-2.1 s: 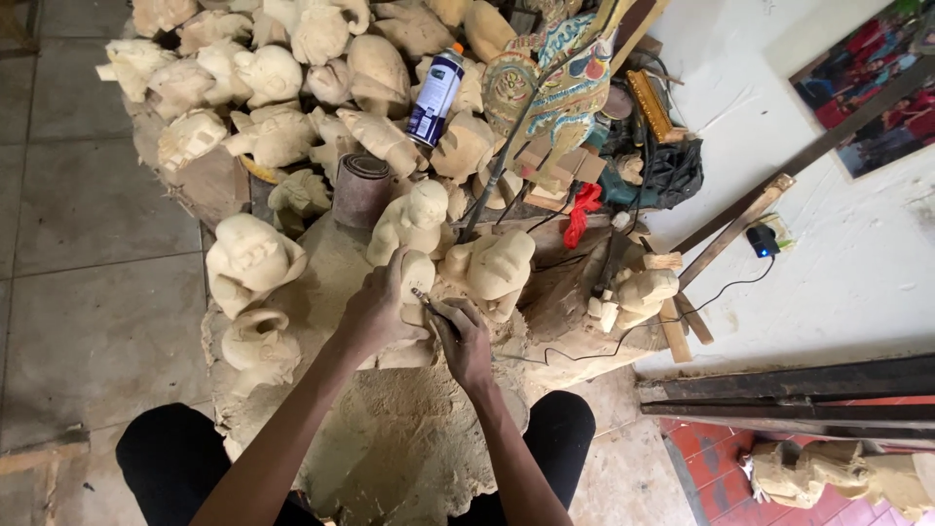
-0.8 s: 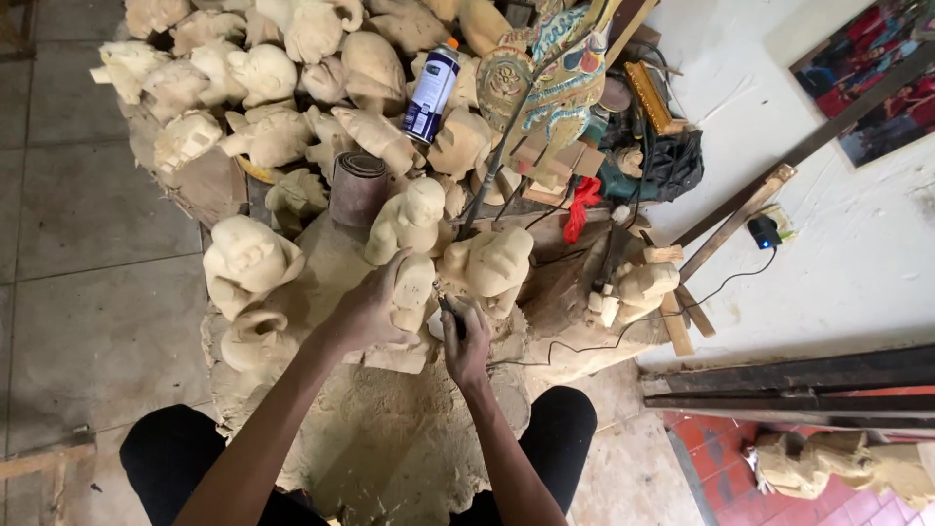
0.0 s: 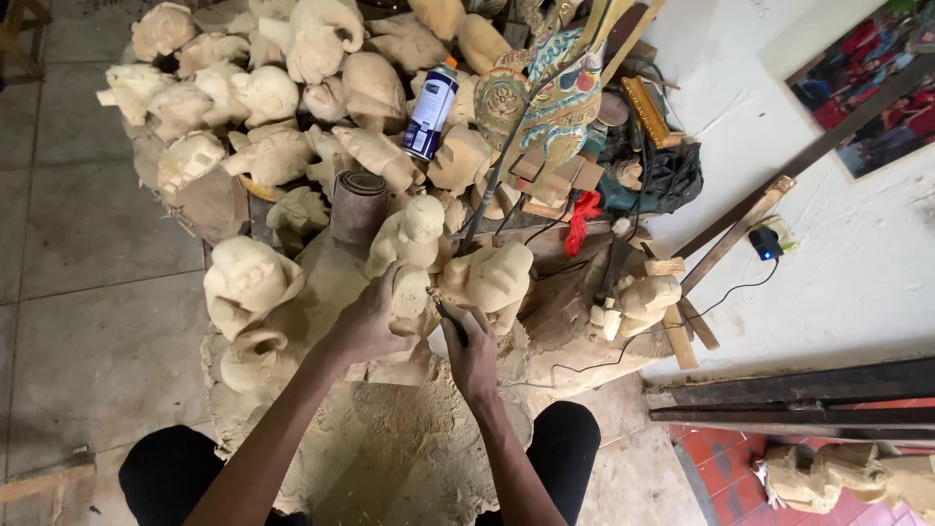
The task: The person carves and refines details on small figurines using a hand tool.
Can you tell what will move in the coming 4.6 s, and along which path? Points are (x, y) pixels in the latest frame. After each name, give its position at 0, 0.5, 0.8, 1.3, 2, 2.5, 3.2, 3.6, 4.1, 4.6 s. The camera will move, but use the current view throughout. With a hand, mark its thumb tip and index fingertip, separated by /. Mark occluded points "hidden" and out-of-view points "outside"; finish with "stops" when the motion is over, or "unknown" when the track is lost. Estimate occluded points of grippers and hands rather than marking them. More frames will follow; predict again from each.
black corded rotary carving tool: (454, 323) (443, 317) (444, 317) (433, 324) (434, 323) (441, 319) (440, 327) stops
right hand: (438, 318)/(439, 304) (432, 310)/(429, 298) (436, 312)/(432, 299) (424, 320)/(418, 306) (420, 320)/(416, 308) (431, 316)/(427, 304) (424, 322)/(417, 311) (427, 321)/(420, 309) (428, 326)/(423, 314) (428, 332)/(425, 319)

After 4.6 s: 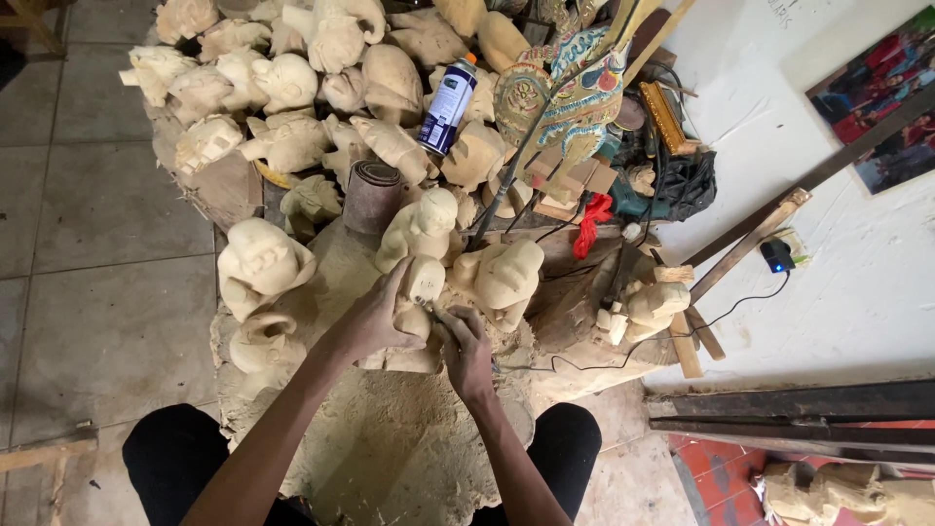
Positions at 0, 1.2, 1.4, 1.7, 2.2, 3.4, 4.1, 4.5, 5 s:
black corded rotary carving tool: (447, 327) (447, 322) (448, 318) (452, 311) (455, 308) (455, 310) (449, 314) (487, 304) (468, 313)
left hand: (420, 344)/(414, 259) (420, 347)/(416, 261) (418, 350)/(412, 263) (416, 351)/(410, 266) (417, 356)/(413, 266) (419, 354)/(413, 265) (415, 352)/(411, 263) (406, 345)/(386, 252) (404, 342)/(386, 249)
right hand: (436, 325)/(434, 313) (437, 319)/(431, 304) (440, 312)/(434, 297) (444, 305)/(440, 292) (446, 306)/(442, 289) (442, 306)/(436, 293) (442, 310)/(441, 297) (483, 303)/(480, 291) (458, 327)/(461, 294)

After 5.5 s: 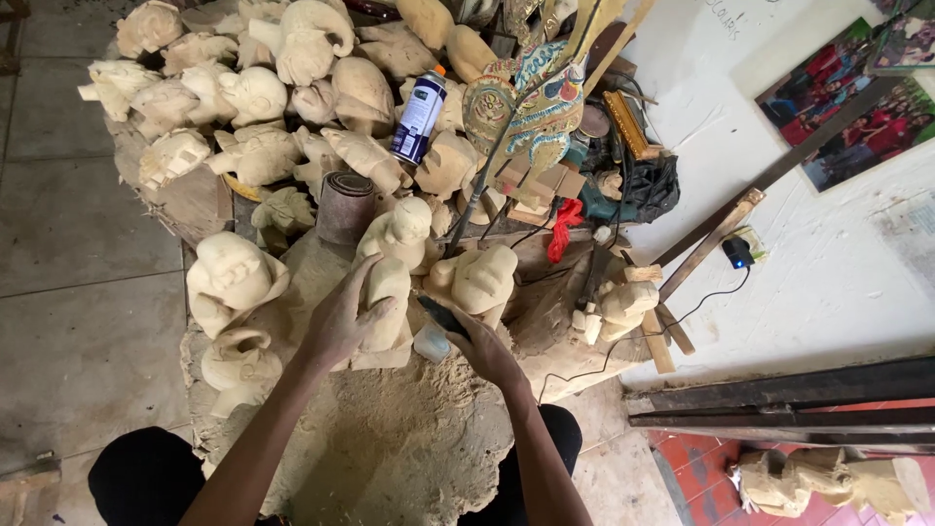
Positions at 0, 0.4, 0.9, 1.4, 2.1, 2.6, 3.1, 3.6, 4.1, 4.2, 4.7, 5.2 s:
small carved wooden figurine: (384, 310) (384, 308) (386, 310) (384, 310) (383, 320) (385, 325) (384, 322) (395, 314) (401, 309) stops
black corded rotary carving tool: (444, 317) (442, 314) (439, 313) (436, 315) (466, 331) stops
small folded piece of sandpaper: (431, 343) (431, 343) (431, 343) (431, 343) (431, 342) (449, 314) (448, 306) (434, 312) (424, 295) stops
left hand: (392, 300)/(378, 256) (400, 319)/(375, 253) (395, 305)/(377, 255) (392, 305)/(375, 256) (394, 337)/(375, 256) (408, 317)/(382, 258) (393, 301)/(373, 258) (420, 316)/(393, 265) (409, 324)/(400, 274) stops
right hand: (442, 338)/(446, 306) (467, 349)/(447, 301) (455, 345)/(447, 293) (461, 348)/(444, 304) (421, 357)/(429, 337) (463, 314)/(464, 308) (465, 302)/(460, 299) (435, 311)/(436, 308) (425, 311)/(419, 294) (425, 310)/(420, 291) (428, 309)/(418, 294) (430, 303)/(419, 286)

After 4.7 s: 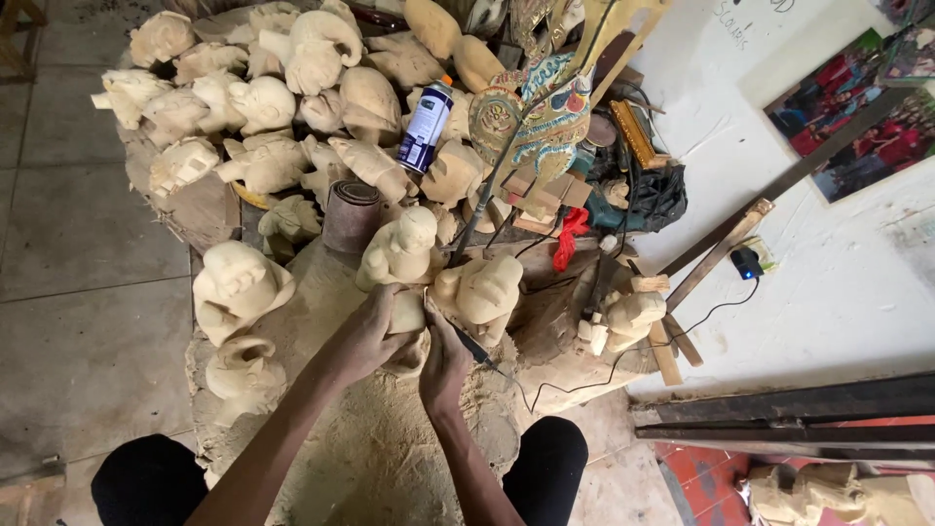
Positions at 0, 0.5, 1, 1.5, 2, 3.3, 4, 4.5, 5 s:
small folded piece of sandpaper: (430, 305) (432, 306) (434, 315) (439, 304) (404, 320) (400, 317) (400, 322) (404, 322) (416, 322)
right hand: (432, 323)/(422, 308) (435, 317)/(423, 299) (433, 320)/(424, 304) (451, 316)/(439, 304) (402, 332)/(403, 317) (409, 336)/(398, 320) (410, 345)/(396, 334) (410, 343)/(394, 328) (405, 331)/(406, 308)

